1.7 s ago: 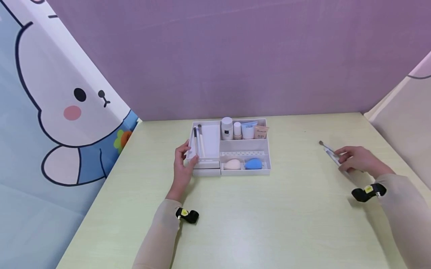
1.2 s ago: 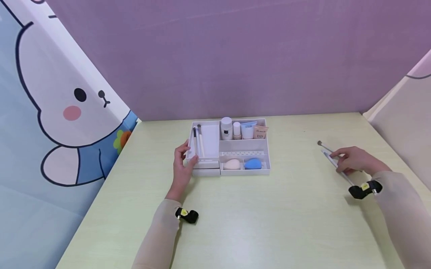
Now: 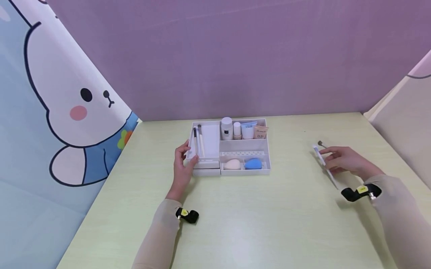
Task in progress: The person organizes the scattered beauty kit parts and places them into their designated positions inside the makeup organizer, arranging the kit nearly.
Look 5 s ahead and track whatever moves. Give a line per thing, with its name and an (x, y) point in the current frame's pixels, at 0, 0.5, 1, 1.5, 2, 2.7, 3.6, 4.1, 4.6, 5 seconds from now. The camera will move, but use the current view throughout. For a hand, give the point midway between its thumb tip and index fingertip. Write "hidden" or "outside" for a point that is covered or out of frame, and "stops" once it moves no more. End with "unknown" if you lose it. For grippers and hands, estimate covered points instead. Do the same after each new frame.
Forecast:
white makeup brush with pale blue neck: (327, 168) (310, 165) (292, 166) (281, 165) (266, 163) (244, 161) (223, 153) (219, 144) (212, 135) (209, 135)
right hand: (319, 161) (304, 158) (290, 157) (279, 157) (264, 155) (241, 154) (219, 145) (216, 138) (209, 131) (207, 131)

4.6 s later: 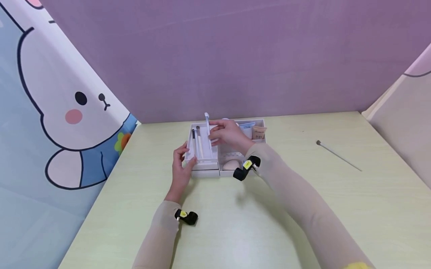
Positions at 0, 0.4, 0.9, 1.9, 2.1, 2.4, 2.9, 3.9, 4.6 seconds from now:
white makeup brush with pale blue neck: (209, 134) (206, 135) (203, 142) stops
right hand: (206, 130) (204, 131) (203, 134) (215, 137) (224, 138) (236, 141) (252, 145) (292, 151) (318, 148)

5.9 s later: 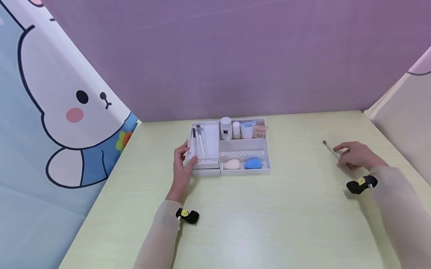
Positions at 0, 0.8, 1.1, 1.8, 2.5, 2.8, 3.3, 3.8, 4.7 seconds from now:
slim makeup brush with brown bristles: (339, 158) (332, 161) (322, 161) (303, 161) (289, 161) (282, 161) (266, 163) (250, 161) (227, 154)
right hand: (338, 157) (328, 157) (319, 158) (300, 160) (287, 161) (281, 160) (264, 161) (248, 160) (225, 152)

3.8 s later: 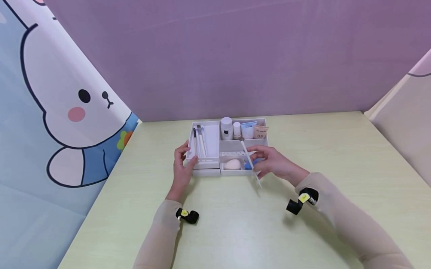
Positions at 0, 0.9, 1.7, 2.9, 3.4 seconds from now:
slim makeup brush with brown bristles: (251, 161) (227, 154) (220, 144) (212, 133) (209, 140)
right hand: (249, 160) (225, 152) (218, 141) (210, 132) (211, 133)

